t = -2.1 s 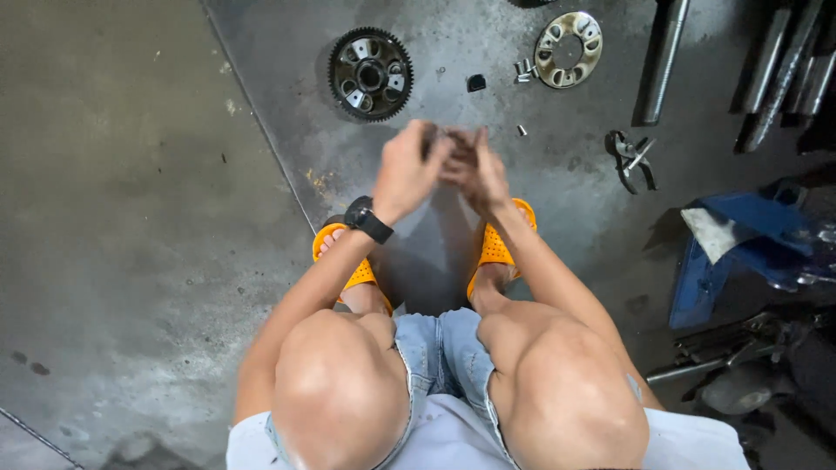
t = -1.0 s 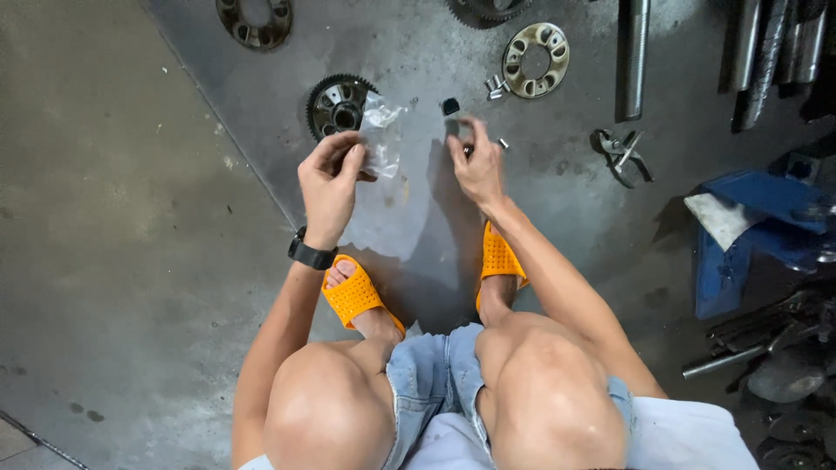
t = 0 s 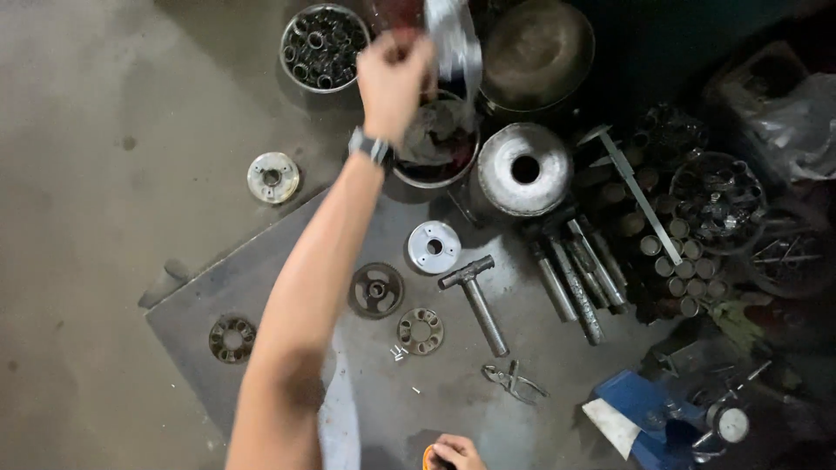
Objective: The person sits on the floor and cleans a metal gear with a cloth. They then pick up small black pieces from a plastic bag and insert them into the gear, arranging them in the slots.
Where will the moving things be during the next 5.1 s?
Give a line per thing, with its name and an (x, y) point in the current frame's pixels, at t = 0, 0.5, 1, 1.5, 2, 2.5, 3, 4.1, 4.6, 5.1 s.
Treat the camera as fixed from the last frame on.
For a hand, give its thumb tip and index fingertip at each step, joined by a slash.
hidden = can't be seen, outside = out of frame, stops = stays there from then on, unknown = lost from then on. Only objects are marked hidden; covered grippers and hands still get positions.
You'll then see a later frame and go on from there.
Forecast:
left hand: (428, 48)/(430, 59) (364, 231)/(351, 240) (219, 447)/(225, 436) outside (277, 450)/(296, 447) (295, 457)/(297, 446) (295, 465)/(291, 455) (267, 469)/(259, 455) (225, 430)/(225, 423) (251, 443)/(258, 433)
right hand: (432, 443)/(434, 458) (441, 398)/(444, 419) (370, 415)/(373, 430) (319, 414)/(328, 419) outside/(275, 458) (324, 449)/(315, 439) (315, 453)/(306, 440) (287, 455)/(291, 451) (274, 408)/(282, 392) (279, 391)/(289, 371)

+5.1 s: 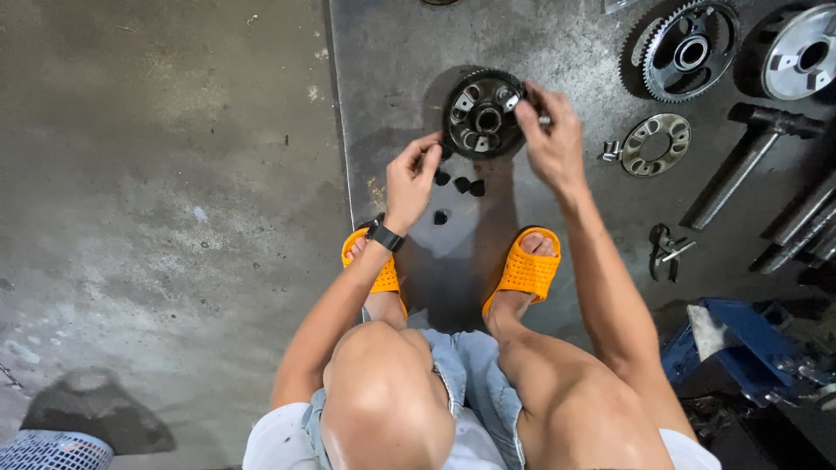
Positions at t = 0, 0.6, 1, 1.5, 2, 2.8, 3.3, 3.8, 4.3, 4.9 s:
small black rubber piece: (444, 153) (444, 153) (444, 153) (444, 153) (444, 153) (444, 153) (444, 153) (433, 185) (554, 154) (517, 181)
left hand: (436, 145)/(441, 137) (454, 118)/(454, 110) (458, 118)/(452, 118) (459, 126)/(450, 123) (457, 123)/(443, 89) (456, 112)/(449, 94) (431, 114)/(429, 94) (434, 185)/(435, 162) (448, 162)/(428, 133) (461, 119)/(452, 90)
right hand: (521, 105)/(528, 84) (545, 130)/(544, 119) (543, 135)/(542, 124) (474, 157)/(518, 88) (465, 166)/(518, 84) (473, 161)/(513, 76) (468, 170)/(536, 85) (493, 205)/(495, 190) (559, 141)/(552, 130) (525, 170)/(518, 165)

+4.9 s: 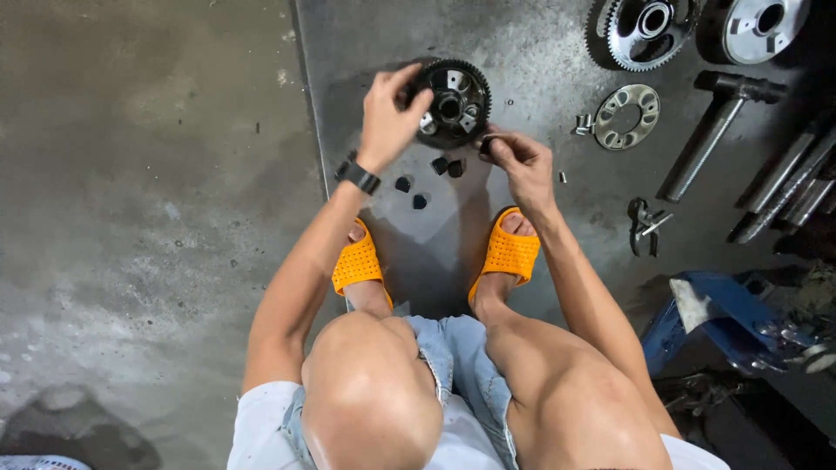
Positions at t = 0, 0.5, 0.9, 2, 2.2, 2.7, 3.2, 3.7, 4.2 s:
dark toothed metal gear: (451, 103) (452, 75) (447, 79) (446, 83) (445, 85) (448, 73) (447, 77) (456, 94) (435, 92)
small black rubber piece: (487, 148) (505, 127) (482, 91) (468, 68) (468, 76) (471, 76) (472, 76) hidden hidden
left hand: (429, 92)/(420, 65) (475, 114)/(475, 97) (466, 104)/(442, 69) (443, 146)/(411, 46) (439, 141)/(415, 42) (442, 137)/(419, 36) (438, 138)/(418, 38) (442, 139)/(482, 55) (443, 168)/(438, 146)
right hand: (496, 140)/(489, 137) (509, 135)/(506, 136) (478, 89)/(479, 98) (467, 52)/(491, 64) (463, 72)/(481, 74) (465, 72)/(489, 76) (473, 67)/(489, 74) (493, 174)/(495, 158) (456, 188)/(458, 165)

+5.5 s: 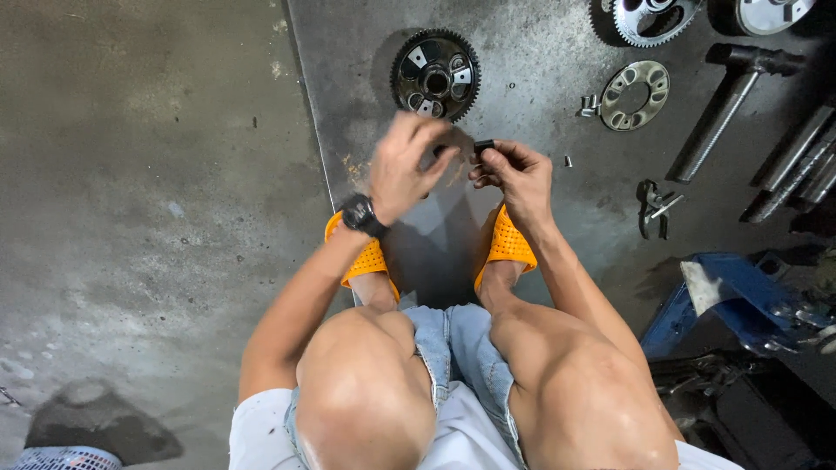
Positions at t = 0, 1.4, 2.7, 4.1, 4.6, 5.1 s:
dark toothed metal gear: (436, 77) (433, 85) (441, 95) stops
small black rubber piece: (483, 148) (483, 76) (471, 93) (465, 146) (468, 92) (466, 90)
left hand: (455, 151)/(452, 121) (445, 137)/(404, 50) (459, 136)/(406, 63) (453, 147)/(456, 149) (439, 146)/(406, 60) (439, 139)/(405, 63)
right hand: (485, 152)/(482, 149) (471, 87)/(480, 90) (464, 90)/(476, 77) (467, 151)/(472, 147) (462, 83)/(466, 98) (454, 80)/(465, 98)

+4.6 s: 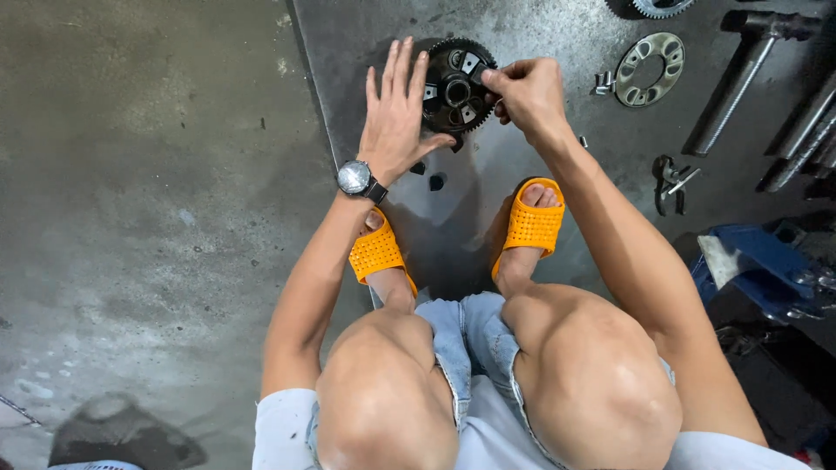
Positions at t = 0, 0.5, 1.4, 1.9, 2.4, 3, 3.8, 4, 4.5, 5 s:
dark toothed metal gear: (457, 86) (454, 87) (454, 79) (461, 91) (440, 91) (440, 91) (452, 86) (458, 92) stops
small black rubber piece: (456, 145) (456, 145) (456, 145) (456, 145) (458, 169) (476, 172) (500, 107) (506, 93) (480, 85) (476, 86)
left hand: (457, 140)/(423, 53) (456, 133)/(422, 56) (447, 137)/(424, 39) (446, 133)/(489, 54) (430, 147)/(418, 134) (470, 174)/(469, 166) (455, 136)/(449, 39) (483, 133)/(421, 61) (462, 139)/(427, 55) (458, 142)/(428, 57)
right hand: (482, 74)/(487, 89) (473, 71)/(485, 88) (473, 66)/(493, 86) (487, 139)/(492, 131) (457, 171)/(461, 165) (485, 176)/(483, 164) (506, 107)/(504, 116) (507, 97)/(505, 107) (475, 74)/(484, 85) (496, 57)/(506, 70)

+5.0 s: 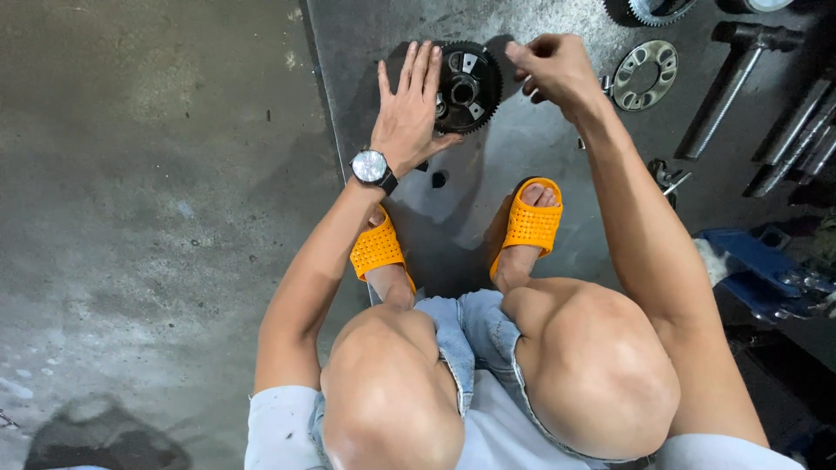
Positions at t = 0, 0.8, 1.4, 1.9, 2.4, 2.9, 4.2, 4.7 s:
small black rubber piece: (482, 81) (477, 64) hidden hidden hidden hidden hidden hidden
small black rubber piece: (439, 179) (439, 179) (439, 179) (506, 170) (505, 139) (509, 133) (502, 102) (486, 111)
right hand: (503, 52)/(511, 66) (473, 55)/(493, 70) (451, 177)/(468, 171) (490, 183)/(493, 165) (514, 142)/(514, 133) (512, 133)/(514, 128) (500, 96)/(512, 104) (473, 117)/(494, 108)

